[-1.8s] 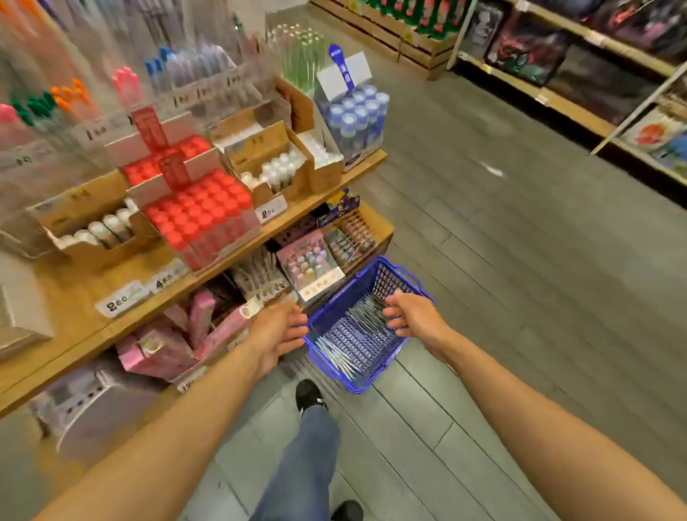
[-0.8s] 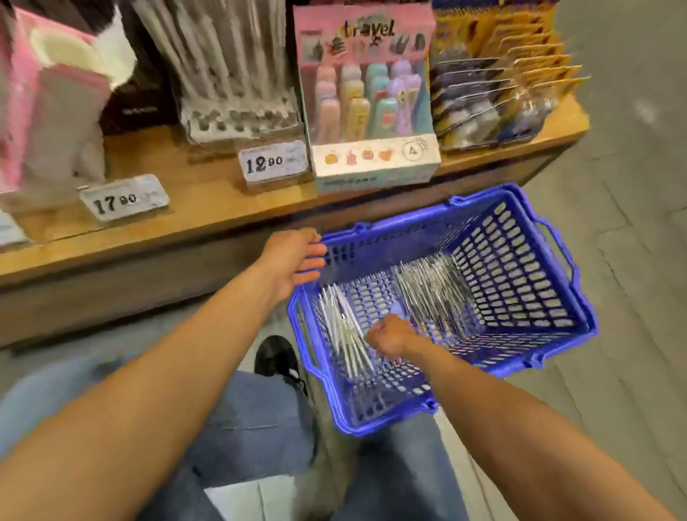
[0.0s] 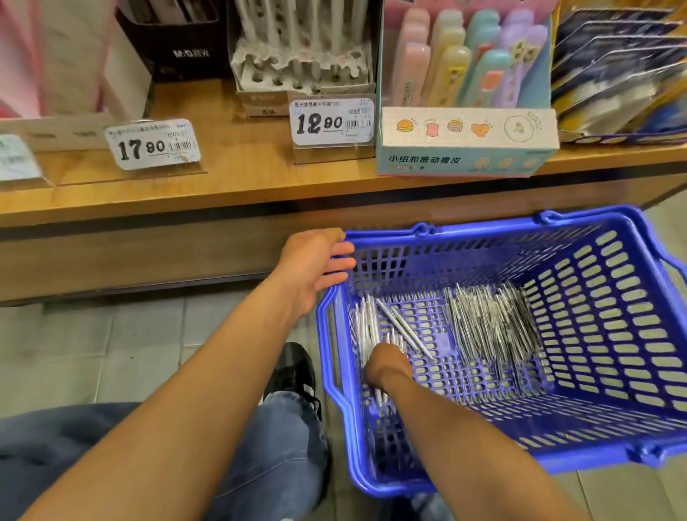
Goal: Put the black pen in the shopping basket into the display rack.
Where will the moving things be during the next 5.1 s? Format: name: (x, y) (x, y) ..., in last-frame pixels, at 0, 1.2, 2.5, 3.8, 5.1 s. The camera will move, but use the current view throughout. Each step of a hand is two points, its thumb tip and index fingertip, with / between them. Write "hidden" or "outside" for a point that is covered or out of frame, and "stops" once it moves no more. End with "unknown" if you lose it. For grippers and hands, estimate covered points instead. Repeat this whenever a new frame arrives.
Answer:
bunch of white pens: (369, 333) (359, 278) (356, 279) (355, 288) (350, 291)
left hand: (340, 230)/(344, 233) (355, 243)/(363, 248) (356, 243)/(364, 248) (373, 252)/(373, 258) (372, 255)/(370, 263)
right hand: (376, 371)/(377, 366) (391, 362)/(396, 360) (399, 348)/(402, 350) (422, 359)/(441, 347) (435, 347)/(438, 352)

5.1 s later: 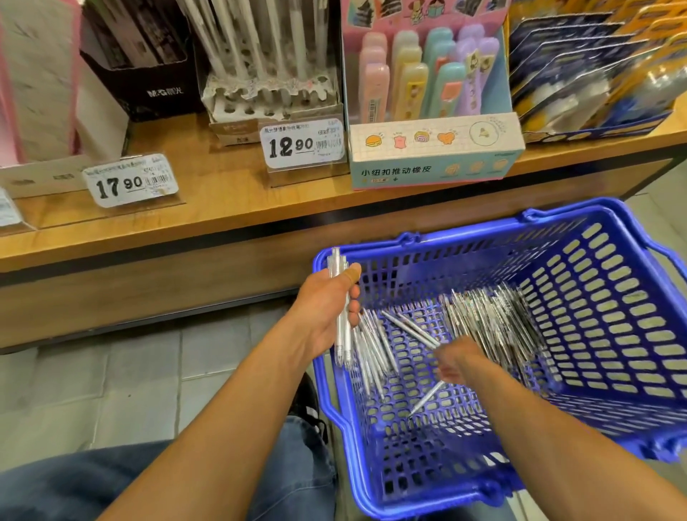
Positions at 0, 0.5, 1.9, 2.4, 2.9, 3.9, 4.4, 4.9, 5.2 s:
bunch of white pens: (341, 307) (344, 308) (342, 306) (345, 305) (346, 304) (338, 306) (332, 308) (325, 302) (326, 304)
white pen: hidden (426, 333) (408, 322) (411, 314) (351, 310) hidden hidden hidden hidden
white pen: hidden (401, 328) (401, 328) (401, 328) (409, 324) (418, 318) hidden hidden hidden
right hand: (436, 357)/(440, 361) (437, 374)/(441, 382) (420, 339)/(415, 327) (414, 329)/(414, 331) (359, 310)/(369, 310) (401, 311)/(410, 306) (360, 284)/(364, 299) (390, 344)/(391, 340) (390, 349)/(398, 339)

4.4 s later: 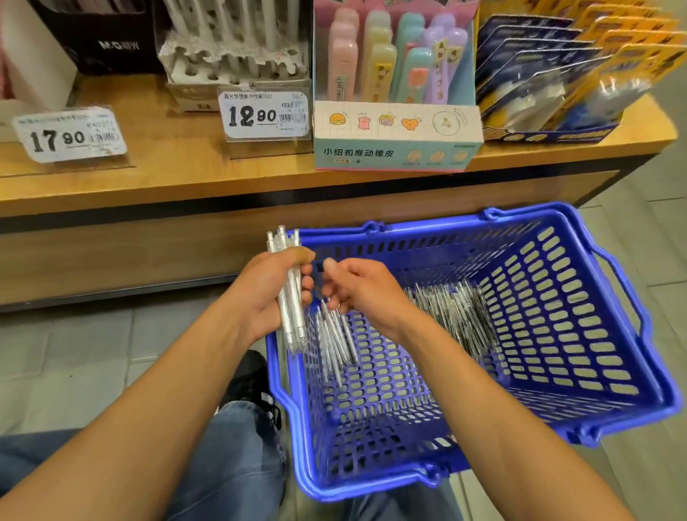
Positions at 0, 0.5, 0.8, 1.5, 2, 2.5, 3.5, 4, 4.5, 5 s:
white pen: hidden (344, 329) (347, 322) (327, 268) hidden hidden hidden hidden hidden hidden
white pen: hidden hidden hidden hidden hidden hidden (339, 341) (339, 324) (351, 307) (279, 265)
left hand: (317, 257)/(315, 261) (310, 250)/(309, 251) (310, 248)/(312, 250) (321, 239)/(320, 255) (306, 267)/(298, 260) (310, 262)/(303, 258) (315, 265)/(309, 261) (301, 257)/(299, 252) (305, 255)/(303, 255) (311, 244)/(314, 249)
right hand: (320, 268)/(323, 284) (352, 333)/(353, 330) (351, 339)/(360, 330) (323, 288)/(327, 279) (356, 317)/(352, 321) (339, 331)/(345, 336) (303, 278)/(309, 281) (348, 333)/(356, 316) (348, 313)/(349, 315) (270, 276)/(286, 268)

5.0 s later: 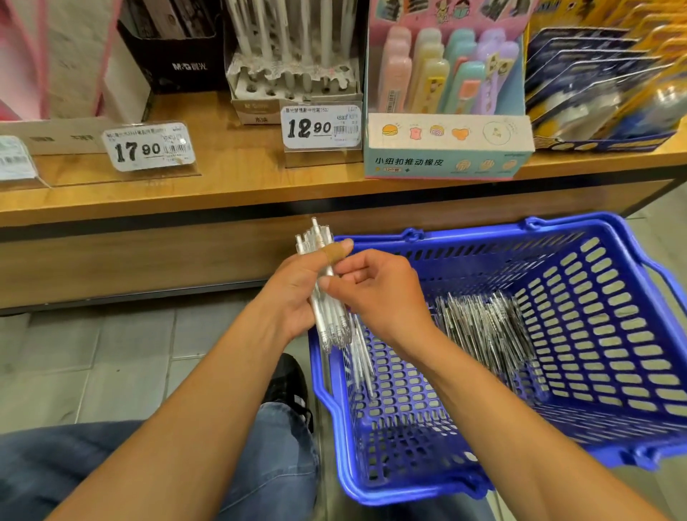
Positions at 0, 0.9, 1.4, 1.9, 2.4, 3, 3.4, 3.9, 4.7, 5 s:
bunch of white pens: (325, 287) (318, 282) (323, 286) (315, 288) (311, 286) (314, 290) (313, 290) (305, 285) (306, 285) (310, 288)
white pen: hidden (367, 352) (362, 278) hidden hidden hidden hidden hidden hidden hidden
white pen: hidden hidden hidden (361, 341) (362, 335) (379, 295) (315, 280) hidden hidden hidden
white pen: hidden hidden hidden hidden hidden hidden hidden (354, 343) (371, 311) (340, 286)
left hand: (358, 249)/(358, 254) (338, 264)/(339, 262) (342, 233)/(360, 251) (338, 261)/(333, 263) (331, 260)/(330, 256) (339, 253)/(337, 265) (346, 259)/(342, 260) (325, 266)/(328, 264) (328, 266)/(327, 264) (343, 256)/(341, 263)
right hand: (318, 279)/(332, 272) (363, 347)/(373, 352) (351, 263)/(360, 263) (351, 265)/(352, 277) (363, 349)/(372, 339) (375, 306)/(378, 294) (312, 292)/(320, 279) (354, 345)/(361, 348) (364, 306)/(370, 310) (327, 283)/(341, 285)

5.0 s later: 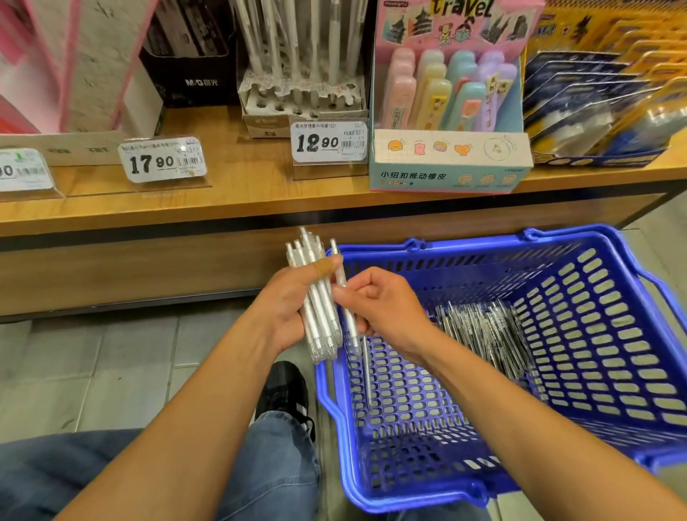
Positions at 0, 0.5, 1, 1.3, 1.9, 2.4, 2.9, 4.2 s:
white pen: (367, 372) (367, 372) (371, 373) (400, 353) hidden hidden hidden hidden
left hand: (349, 265)/(346, 272) (331, 282)/(327, 279) (334, 284)/(334, 284) (342, 279)/(337, 280) unknown
right hand: (332, 291)/(345, 294) (367, 338)/(371, 339) (365, 348)/(375, 350) (399, 337)/(404, 341) unknown

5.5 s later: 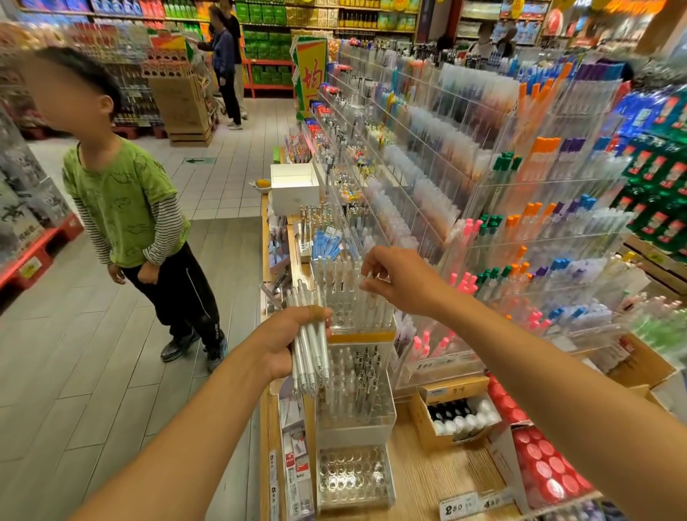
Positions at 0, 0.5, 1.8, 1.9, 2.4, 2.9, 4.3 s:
bunch of white pens: (307, 339) (313, 346) (300, 348) (300, 347) (295, 347) (297, 348) (289, 348)
white pen: hidden hidden (352, 282) (358, 269) (349, 269) (346, 286) hidden
left hand: (333, 317)/(331, 321) (340, 327)/(336, 331) (324, 327)/(326, 329) (322, 327)/(325, 329) (317, 326)/(324, 328) (316, 328)/(322, 330) (312, 328)/(317, 330)
right hand: (359, 283)/(364, 274) (354, 287)/(355, 278) (364, 248)/(355, 243) (369, 235)/(360, 231) (356, 243)/(348, 244) (359, 266)/(343, 271) (355, 234)/(355, 239)

